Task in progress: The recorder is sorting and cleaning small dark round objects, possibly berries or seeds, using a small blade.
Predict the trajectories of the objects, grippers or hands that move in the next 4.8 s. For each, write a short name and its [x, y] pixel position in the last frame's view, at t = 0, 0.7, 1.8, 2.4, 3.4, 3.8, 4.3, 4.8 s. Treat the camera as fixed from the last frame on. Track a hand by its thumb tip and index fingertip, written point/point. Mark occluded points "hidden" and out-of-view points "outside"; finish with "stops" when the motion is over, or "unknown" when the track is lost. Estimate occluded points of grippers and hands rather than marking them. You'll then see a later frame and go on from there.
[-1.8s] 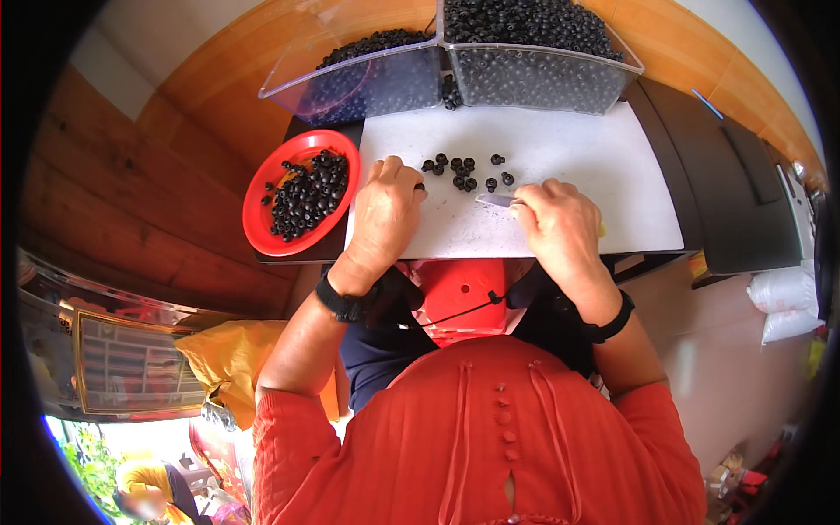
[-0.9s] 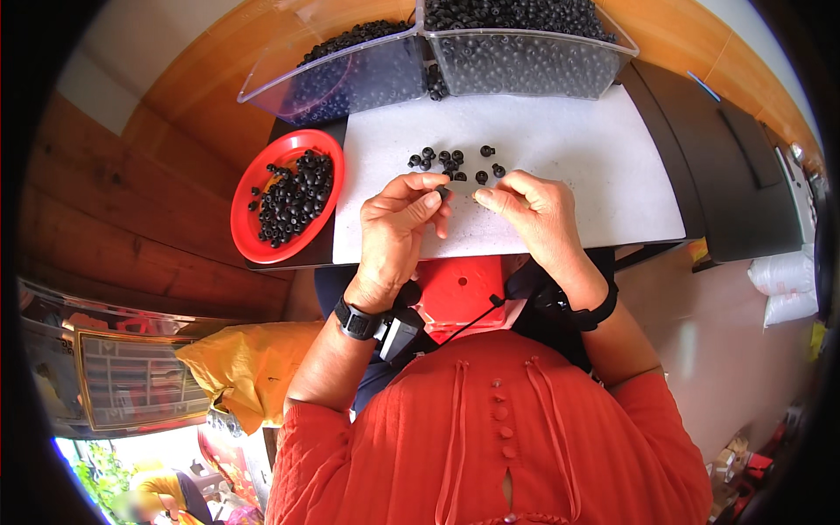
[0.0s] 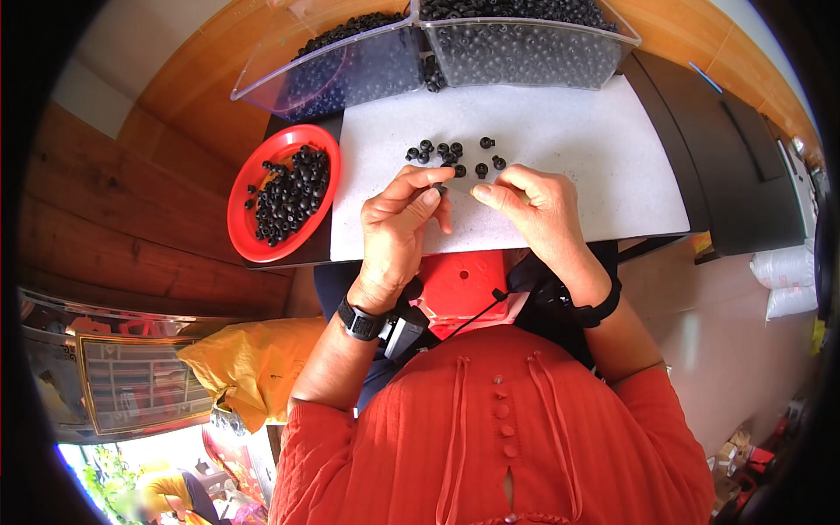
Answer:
small knife: [467, 190] [467, 192] [469, 191] [471, 191] [488, 186] [494, 179] [484, 177] [476, 176]
left hand: [437, 193]/[449, 170] [437, 194]/[450, 174] [439, 196]/[454, 174] [440, 197]/[454, 176] [311, 185]/[315, 172] [408, 165]/[407, 150] [403, 162]/[402, 155] [407, 174]/[409, 168]
right hand: [479, 189]/[501, 199] [478, 191]/[502, 202] [480, 190]/[501, 197] [482, 191]/[504, 198] [500, 187]/[511, 191] [506, 183]/[512, 185] [477, 403]/[443, 380] [490, 179]/[500, 179]

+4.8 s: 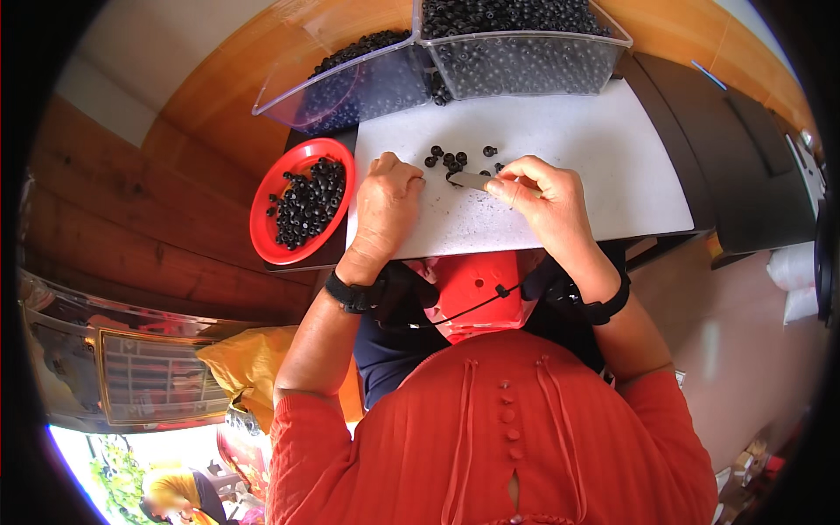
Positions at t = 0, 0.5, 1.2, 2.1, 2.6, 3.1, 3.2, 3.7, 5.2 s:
small knife: [479, 182] [480, 189] [479, 199] [478, 200] [477, 202] [482, 200] [481, 200] [492, 197] [499, 185]
small black round piece: [419, 174] [426, 184] [449, 198] [448, 197] [447, 200] [448, 200] [448, 199] [408, 193] hidden
small black round piece: [430, 161] [430, 161] [430, 161] [430, 161] [430, 161] [430, 161] [430, 161] [430, 161] [429, 193]
left hand: [417, 183]/[419, 178] [424, 191]/[432, 177] [448, 202]/[457, 185] [448, 204]/[459, 183] [447, 207]/[459, 189] [449, 207]/[461, 188] [449, 207]/[461, 187] [412, 202]/[423, 182] [430, 202]/[433, 180]
right hand: [492, 185]/[503, 184] [492, 190]/[503, 188] [489, 194]/[503, 192] [489, 196]/[505, 198] [487, 200]/[506, 202] [491, 199]/[507, 200] [491, 197]/[507, 198] [501, 198]/[514, 198] [512, 188]/[517, 185]

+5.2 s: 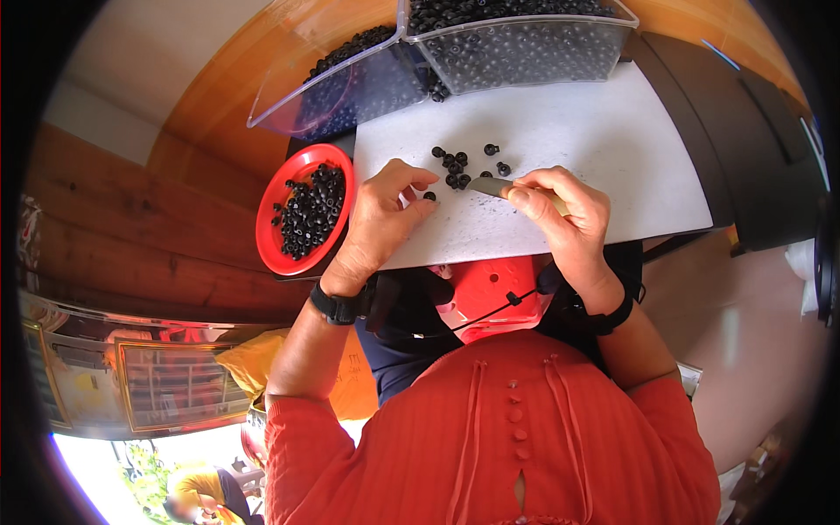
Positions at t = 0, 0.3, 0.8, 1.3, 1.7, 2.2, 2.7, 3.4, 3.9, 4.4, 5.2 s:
small knife: [499, 188] [496, 189] [492, 191] [484, 197] [482, 200] [504, 198] [505, 201] [473, 198] stops
small black round piece: [429, 197] [431, 198] [430, 186] [435, 201] [434, 199] [433, 196] [431, 193] [444, 199] [446, 205] stops
left hand: [431, 206]/[433, 183] [425, 209]/[424, 199] [422, 189]/[423, 179] [433, 207]/[434, 197] [432, 208]/[433, 201] [421, 204]/[423, 193] [426, 198]/[435, 184] [439, 203]/[448, 181] [443, 208]/[453, 185] stops
right hand: [512, 191]/[519, 186] [509, 192]/[518, 187] [506, 193]/[514, 189] [497, 194]/[512, 195] [496, 200]/[508, 198] [514, 198]/[526, 193] [529, 204]/[523, 197] [481, 196]/[509, 206] [478, 198]/[510, 209] stops

